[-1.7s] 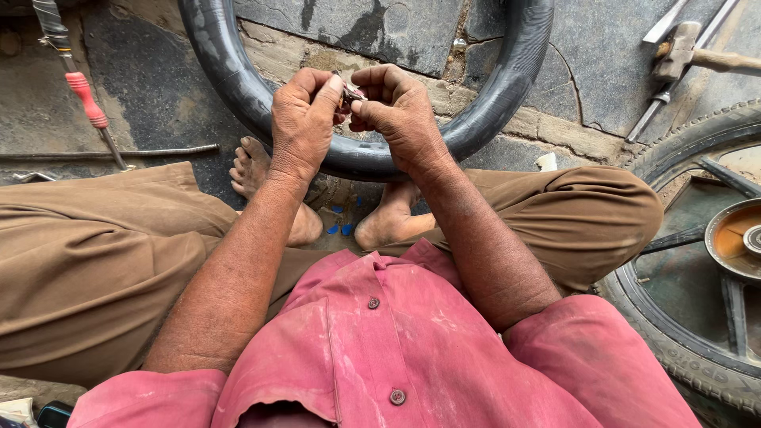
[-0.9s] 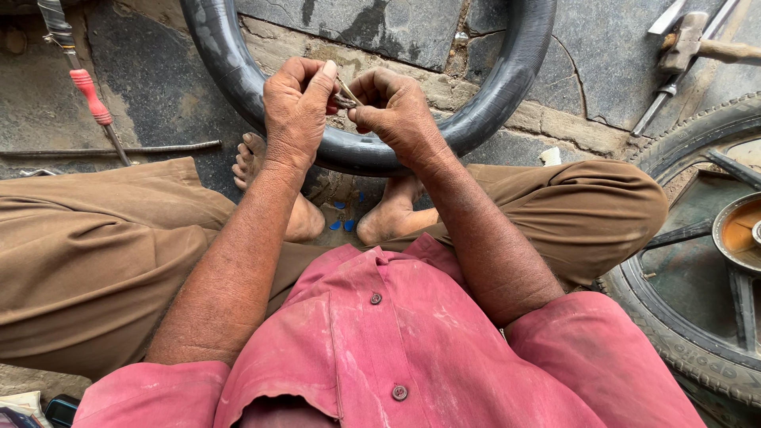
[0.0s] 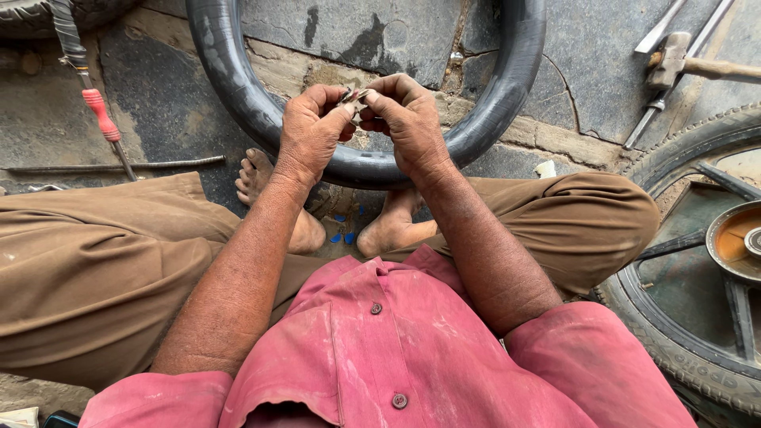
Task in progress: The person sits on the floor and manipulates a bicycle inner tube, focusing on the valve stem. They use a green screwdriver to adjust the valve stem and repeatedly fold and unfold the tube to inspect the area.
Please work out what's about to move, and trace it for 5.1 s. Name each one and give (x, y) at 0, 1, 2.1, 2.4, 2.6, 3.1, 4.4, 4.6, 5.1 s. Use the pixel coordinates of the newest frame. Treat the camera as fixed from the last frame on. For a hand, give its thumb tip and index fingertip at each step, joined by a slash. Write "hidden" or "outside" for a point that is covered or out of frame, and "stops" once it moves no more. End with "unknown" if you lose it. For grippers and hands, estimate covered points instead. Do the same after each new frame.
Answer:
black rubber inner tube: (366, 170) (366, 170) (366, 170) (366, 170) (366, 170) (366, 170) (333, 151) (333, 135) (323, 105)
left hand: (351, 105)/(352, 99) (343, 92)/(355, 89) (340, 78)/(358, 96) (353, 101)/(356, 94) (353, 103)/(355, 92) (340, 88)/(351, 90) (276, 94)/(247, 112) (260, 70)/(233, 89) (257, 9)/(249, 15)
right hand: (371, 92)/(369, 90) (384, 79)/(382, 81) (360, 104)/(363, 86) (369, 93)/(370, 91) (371, 88)/(368, 81) (374, 89)/(372, 77) (359, 181)/(355, 128) (353, 166)/(350, 114) (366, 167)/(364, 65)

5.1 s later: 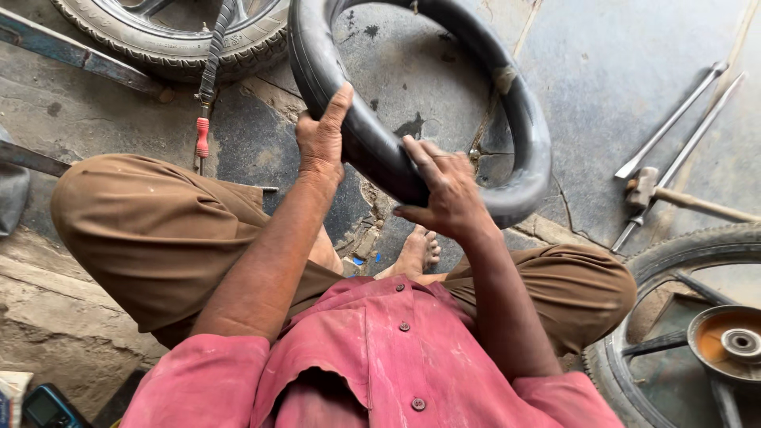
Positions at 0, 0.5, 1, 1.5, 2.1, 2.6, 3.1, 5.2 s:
black rubber inner tube: (380, 158) (528, 76) (433, 77) (382, 72) (333, 68) (421, 65) (395, 55) (413, 71)
green screwdriver: hidden hidden hidden outside outside hidden hidden (102, 131)
left hand: (347, 94)/(331, 100) (339, 102)/(329, 78) (363, 140)/(304, 61) unknown
right hand: (399, 214)/(413, 138) (587, 150)/(629, 82) (546, 102)/(579, 33) unknown

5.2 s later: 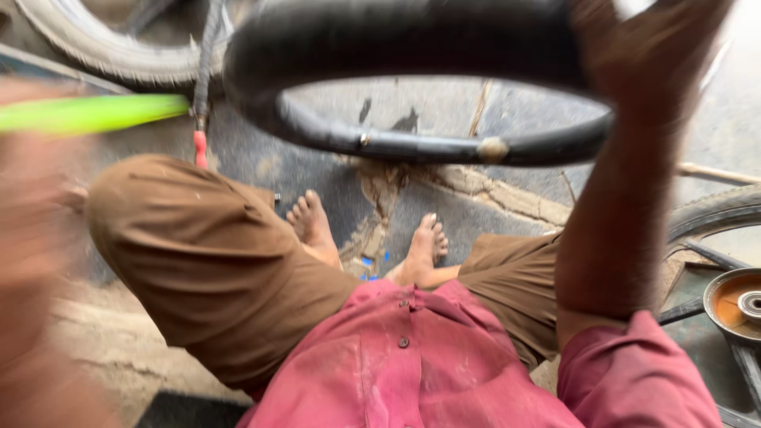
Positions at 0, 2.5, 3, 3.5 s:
black rubber inner tube: (416, 42) (452, 46) (457, 38) (477, 2)
left hand: (233, 169)/(224, 155) (478, 83)/(402, 43) (456, 83)/(382, 38) (455, 73)/outside
right hand: (566, 22)/outside (378, 169)/(375, 147) (352, 123)/(356, 98) (349, 126)/(354, 102)

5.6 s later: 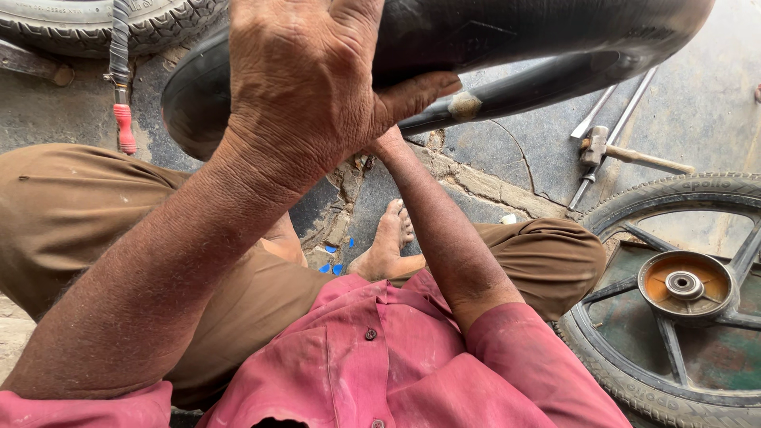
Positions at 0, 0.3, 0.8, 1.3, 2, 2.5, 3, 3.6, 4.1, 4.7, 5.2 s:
black rubber inner tube: hidden (450, 33) (452, 30) (453, 7) (450, 16) (434, 37) (433, 41) (430, 45) (430, 45) (426, 47) (422, 52)
right hand: (337, 122)/(345, 92) (337, 125)/(346, 93) (349, 145)/(355, 146) (337, 132)/(350, 134) (341, 129)/(352, 137) (350, 143)/(359, 151) (343, 137)/(352, 126) (335, 132)/(345, 119) (334, 128)/(339, 111) (334, 132)/(338, 123) (309, 122)/(317, 102)

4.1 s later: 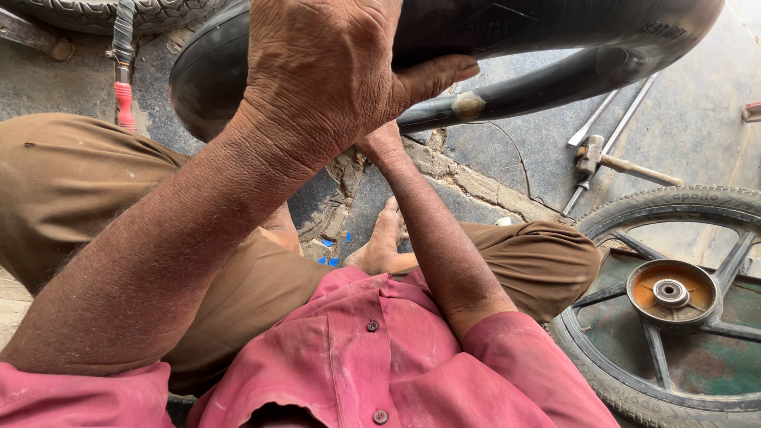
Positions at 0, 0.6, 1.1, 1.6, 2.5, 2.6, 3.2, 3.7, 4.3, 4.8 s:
black rubber inner tube: (464, 26) (459, 28) (460, 30) (468, 33) (474, 27) (467, 27) (434, 45) (429, 41) outside (368, 143)
left hand: (456, 75)/(375, 21) (450, 76)/(372, 21) (461, 84)/(376, 15) (461, 90)/(382, 29) (454, 81)/outside (452, 79)/outside (408, 86)/(356, 27) (405, 79)/(350, 22) (360, 69)/outside outside
right hand: (343, 116)/(348, 100) (342, 120)/(346, 112) (318, 108)/(327, 90) (302, 112)/(311, 95) (361, 132)/(364, 131) (376, 149)/(376, 151) (409, 175)/(407, 171) (425, 195)/(427, 191) (450, 113)/(458, 115) (505, 74)/(489, 72)

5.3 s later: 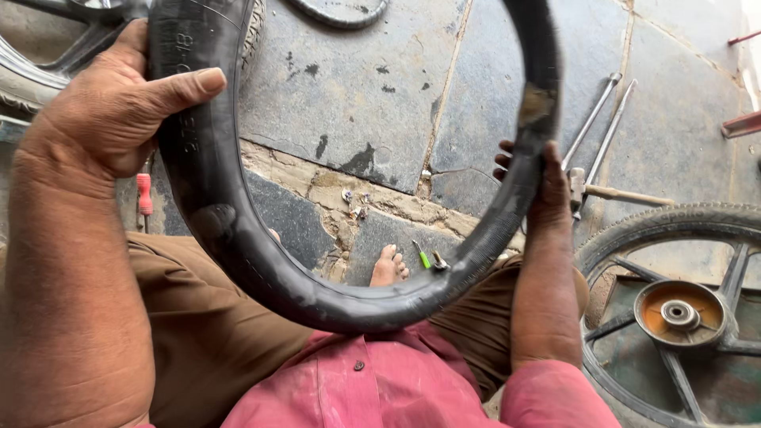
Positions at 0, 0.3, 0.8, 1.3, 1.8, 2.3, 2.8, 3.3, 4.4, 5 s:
black rubber inner tube: (363, 309) (355, 300) (351, 274) (340, 242) (340, 260) (336, 210) (328, 196) (329, 199) (332, 199) (336, 202)
left hand: (211, 75)/(192, 34) (207, 81)/(175, 39) (167, 78)/(141, 55) (183, 98)/(172, 82) (183, 115)/(177, 111) (205, 102)/(127, 75) (229, 148)/(150, 121) (241, 168)/(220, 179) (255, 168)/(212, 181) (256, 172)/(214, 185)
right hand: (545, 147)/(522, 131) (518, 148)/(526, 128) (553, 146)/(556, 127) (537, 150)/(539, 127) (521, 175)/(525, 154) (480, 147)/(497, 135) (429, 157)/(474, 132) (427, 163)/(464, 146) (419, 164)/(451, 150) (419, 164)/(450, 151)

